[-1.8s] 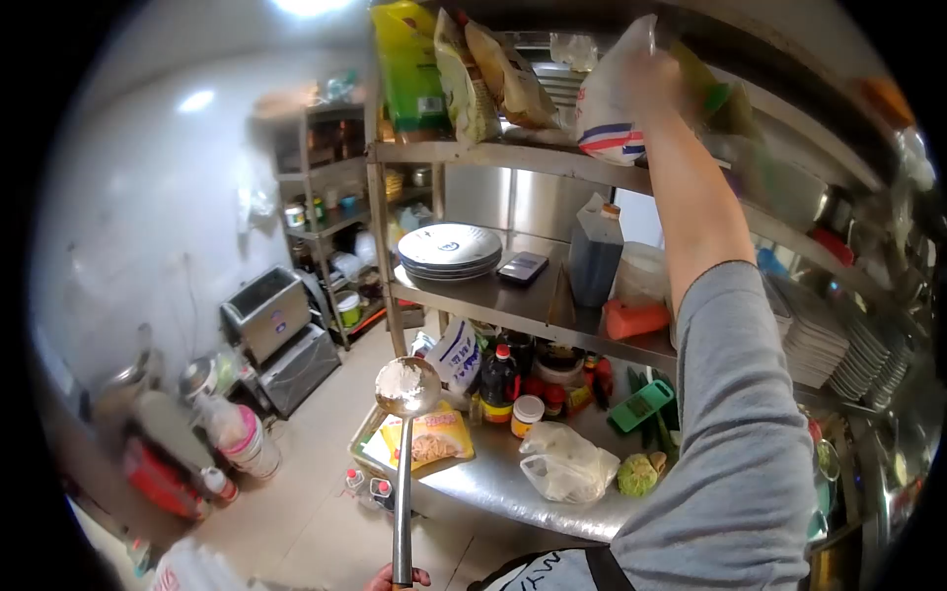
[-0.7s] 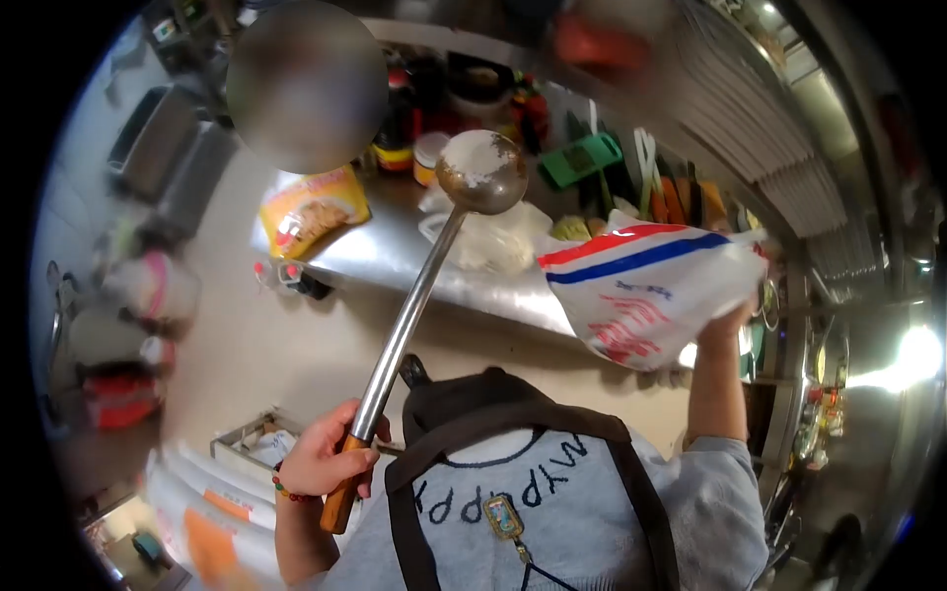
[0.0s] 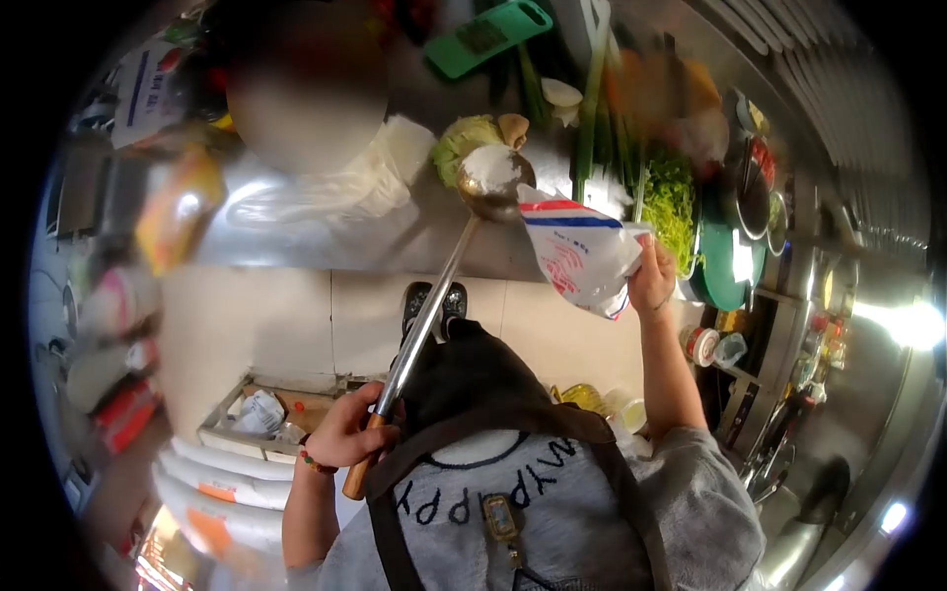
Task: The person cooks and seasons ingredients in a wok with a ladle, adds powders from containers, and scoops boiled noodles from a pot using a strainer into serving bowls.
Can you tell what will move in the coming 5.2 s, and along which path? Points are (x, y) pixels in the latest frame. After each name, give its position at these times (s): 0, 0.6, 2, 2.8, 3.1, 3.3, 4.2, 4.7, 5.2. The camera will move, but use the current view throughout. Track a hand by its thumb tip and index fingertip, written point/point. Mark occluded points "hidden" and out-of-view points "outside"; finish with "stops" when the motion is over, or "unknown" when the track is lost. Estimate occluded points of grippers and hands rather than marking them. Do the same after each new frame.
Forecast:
long steel ladle with wooden handle: (429, 313) (409, 301) (369, 338) (366, 336) (366, 337) (372, 338) (367, 336) (382, 257) (434, 252)
white powder bag with red and blue stripes: (582, 251) (526, 233) (428, 259) (426, 257) (430, 261) (453, 252) (436, 260) (627, 186) (680, 219)
left hand: (395, 432)/(397, 412) (368, 417)/(375, 393) (345, 447)/(347, 431) (337, 446)/(342, 430) (339, 447)/(341, 431) (338, 454)/(343, 437) (341, 452)/(343, 436) (340, 432)/(344, 405) (359, 409)/(368, 382)
right hand: (642, 235)/(632, 262) (609, 199)/(590, 222) (510, 227)/(516, 247) (511, 227)/(521, 252) (521, 230)/(527, 258) (548, 227)/(550, 254) (534, 238)/(538, 262) (663, 232)/(651, 211) (630, 247)/(637, 235)

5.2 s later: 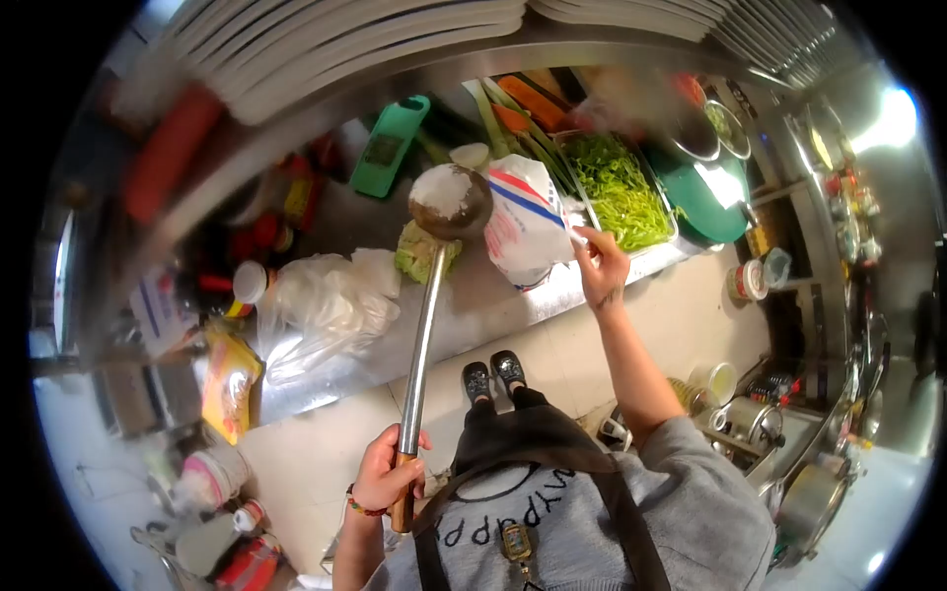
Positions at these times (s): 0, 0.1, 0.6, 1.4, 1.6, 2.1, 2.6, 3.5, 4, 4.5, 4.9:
long steel ladle with wooden handle: (423, 332) (414, 340) (522, 301) (688, 282) (700, 270) (829, 256) (864, 192) (830, 130) (831, 122) (834, 108) (824, 88)
white powder bag with red and blue stripes: (525, 222) (537, 221) (682, 246) (649, 227) (631, 204) (836, 252) hidden hidden hidden hidden hidden
small dark-handled spoon: hidden hidden hidden hidden hidden hidden hidden (843, 201) (843, 201) (845, 197) (837, 114)
left hand: (418, 464)/(418, 443) (413, 465)/(414, 443) (507, 473)/(511, 445) (680, 434)/(680, 406) (696, 411)/(682, 387) (823, 284)/(820, 281) (861, 195)/(859, 197) (828, 133)/(828, 134) (827, 122)/(826, 121) (831, 104)/(830, 107) (821, 82)/(821, 86)
right hand: (578, 244)/(578, 231) (589, 231)/(589, 221) (670, 234)/(669, 226) (561, 270)/(605, 252) (549, 250)/(573, 236) (780, 299)/(772, 297) (838, 252)/(834, 250) (836, 182)/(834, 183) (855, 186)/(858, 186) (851, 194)/(852, 193) (844, 118)/(845, 118)

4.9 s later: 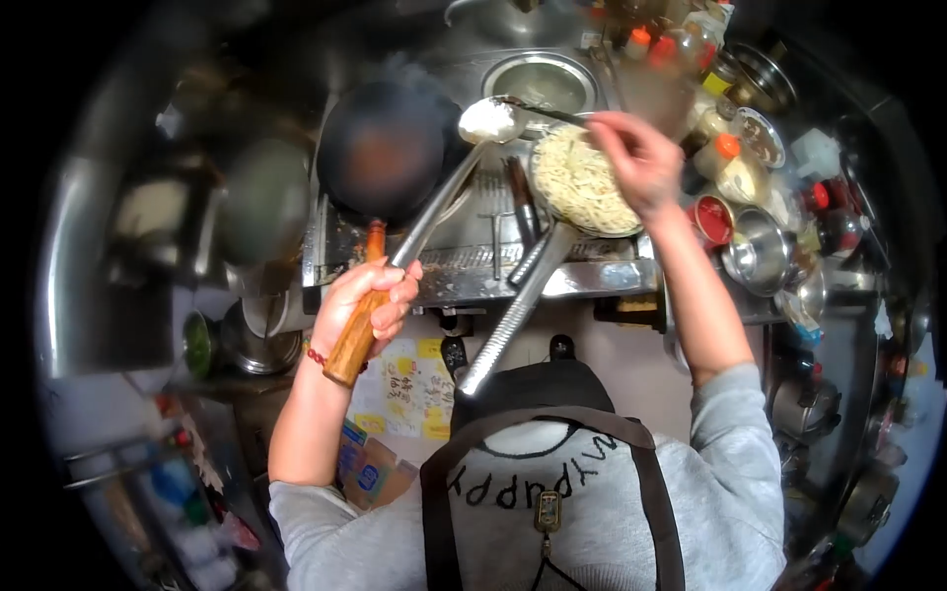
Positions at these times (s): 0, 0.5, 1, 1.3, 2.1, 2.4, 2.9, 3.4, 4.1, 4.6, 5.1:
long steel ladle with wooden handle: (423, 229) (199, 265) (201, 240) (207, 229) (226, 223) (226, 224) (228, 226) (269, 205) (318, 180) (284, 204) (280, 245)
small dark-handled spoon: (545, 112) (367, 154) (352, 170) (373, 151) (378, 151) (369, 162) (374, 162) hidden hidden hidden hidden
left hand: (392, 269)/(416, 271) (241, 288)/(251, 289) (238, 276)/(246, 274) (245, 274)/(254, 274) (258, 279)/(270, 277) (259, 278)/(270, 276) (259, 280)/(273, 278) (269, 249)/(285, 240) (359, 227)/(384, 223) (277, 321)/(290, 322) (298, 356)/(307, 354)
right hand: (596, 130)/(596, 118) (364, 162)/(366, 157) (346, 179)/(346, 175) (364, 164)/(366, 158) (373, 157)/(376, 153) (367, 168)/(369, 164) (367, 164)/(370, 158) (602, 189)/(602, 178) (331, 248)/(357, 232) (313, 260)/(320, 257) (303, 292)/(329, 254)

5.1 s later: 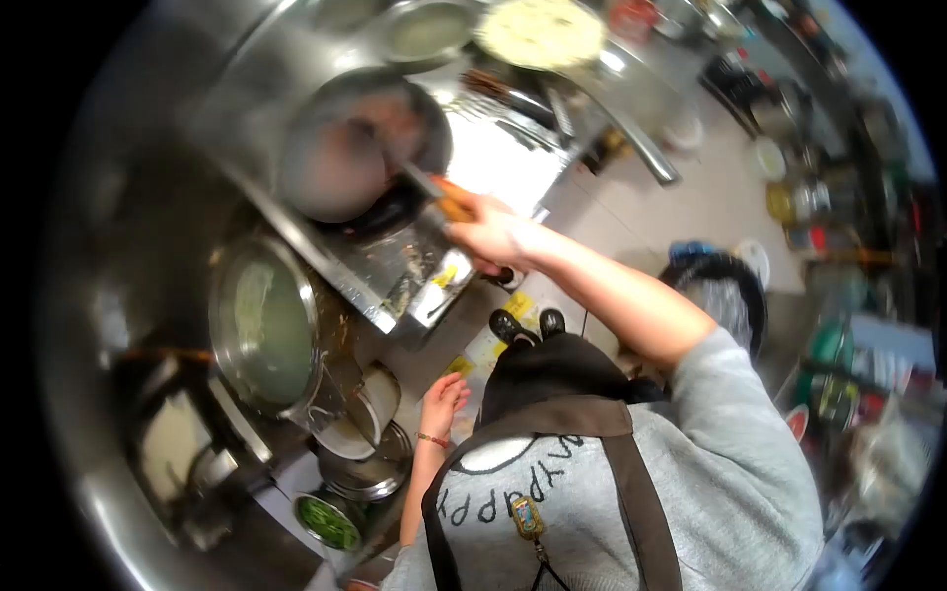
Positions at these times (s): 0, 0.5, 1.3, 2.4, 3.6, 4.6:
long steel ladle with wooden handle: (410, 174) (413, 217) stops
left hand: (456, 384)/(459, 375) (532, 390)/(534, 389) (692, 436)/(688, 432) (641, 481)/(636, 472) (496, 420)/(497, 415) (547, 400)/(548, 398)
right hand: (460, 232)/(444, 186) (670, 396)/(679, 384) unknown

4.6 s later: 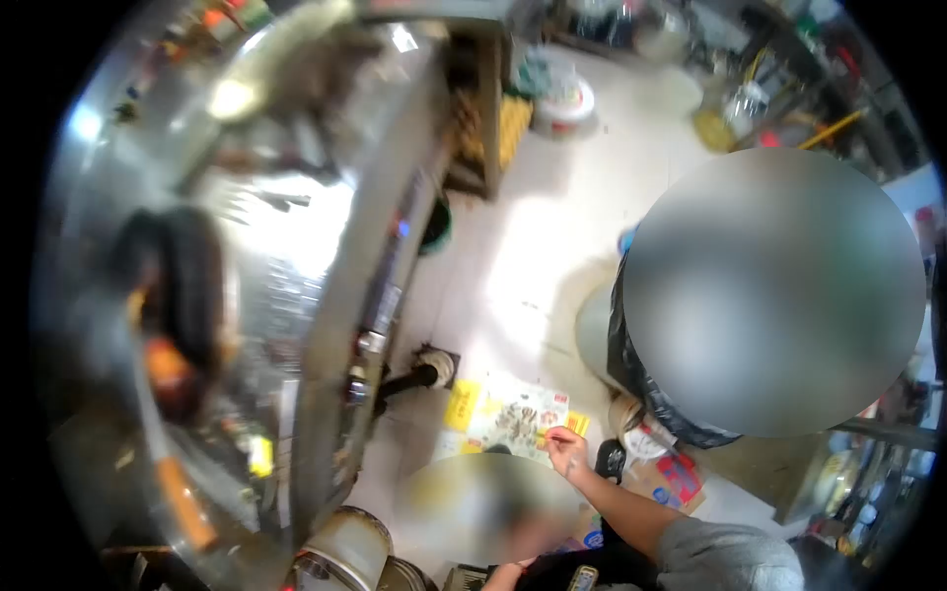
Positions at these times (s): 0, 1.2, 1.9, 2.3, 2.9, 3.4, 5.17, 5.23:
long steel ladle with wooden handle: (155, 428) (149, 413) (115, 328) (126, 309) (146, 265) (124, 304) (148, 306) (148, 306)
left hand: (538, 525)/(539, 521) (168, 543)/(180, 510) outside (355, 574)/(359, 576) (378, 586)/(380, 582) (396, 566)/(402, 571) (511, 574)/(517, 575) outside

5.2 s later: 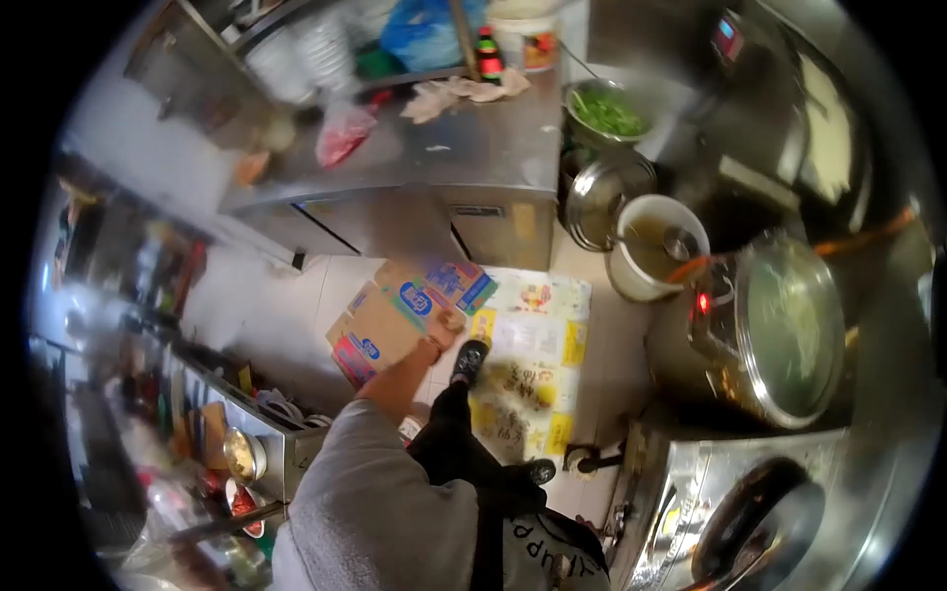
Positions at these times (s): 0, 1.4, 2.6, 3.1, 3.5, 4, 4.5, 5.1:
stack of white blue-rimmed bowls: (326, 52) (300, 35) outside outside outside (460, 79) (377, 82) (360, 104)
white blue-rimmed bowl: hidden (304, 47) hidden outside outside (439, 55) (394, 42) (394, 42)
left hand: (463, 328)/(453, 317) (285, 71)/(289, 68) (358, 38)/(360, 37) outside outside (433, 100)/(427, 86) (358, 123)/(362, 113) (332, 142)/(333, 139)
right hand: (589, 511)/(588, 510) (324, 27)/(333, 31) (406, 9)/outside outside (755, 34)/(762, 21) (501, 98)/(510, 92) (407, 78)/(417, 58) (386, 90)/(392, 77)

